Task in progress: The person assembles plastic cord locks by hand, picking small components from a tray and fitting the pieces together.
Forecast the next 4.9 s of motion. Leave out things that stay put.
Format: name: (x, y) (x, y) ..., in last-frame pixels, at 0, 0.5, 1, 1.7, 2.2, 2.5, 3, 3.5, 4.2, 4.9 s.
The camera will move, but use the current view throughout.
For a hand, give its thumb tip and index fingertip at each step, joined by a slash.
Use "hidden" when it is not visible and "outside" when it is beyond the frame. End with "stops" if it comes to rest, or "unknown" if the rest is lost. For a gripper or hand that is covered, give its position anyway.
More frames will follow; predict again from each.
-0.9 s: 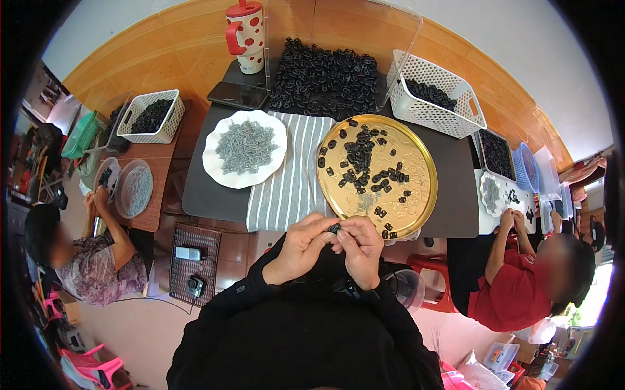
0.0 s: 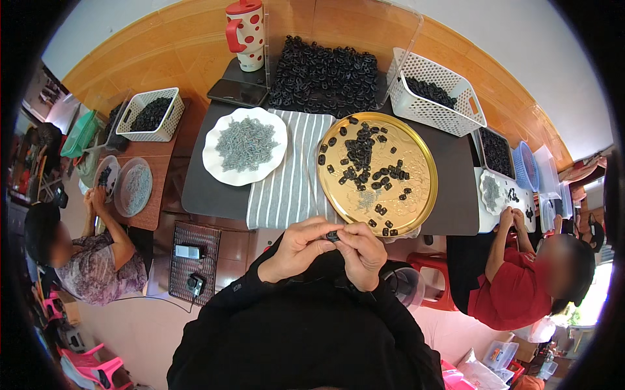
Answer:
black oval cord lock shell: hidden hidden hidden hidden (358, 195) (344, 210) (315, 204) (308, 200) stops
left hand: (333, 244)/(343, 226) (331, 240)/(340, 221) (322, 231)/(331, 212) (315, 227)/(322, 215) (330, 219)/(336, 206) (341, 219)/(344, 212) (313, 209)/(313, 205) (341, 230)/(348, 218) (332, 220)/(340, 217) (334, 221)/(340, 220)
right hand: (335, 239)/(339, 232) (337, 236)/(340, 229) (440, 137)/(436, 132) (370, 166)/(369, 156) (364, 198)/(362, 193) (348, 218)/(348, 211) (354, 212)/(353, 209) (349, 222)/(348, 221) (382, 197)/(385, 192) (377, 198)/(374, 190)

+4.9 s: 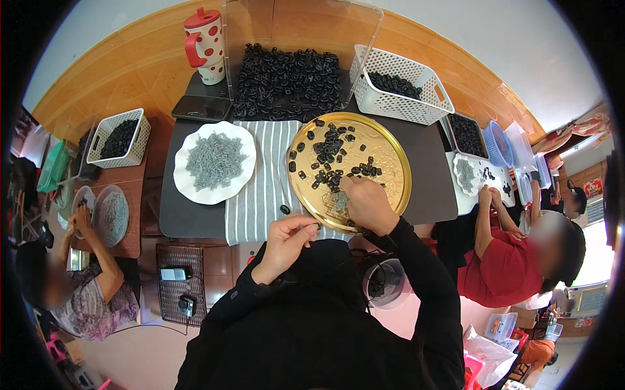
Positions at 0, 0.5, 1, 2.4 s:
right hand: (354, 197)/(350, 190) (358, 199)/(356, 197) (352, 205)/(349, 201) (331, 230)/(333, 231)

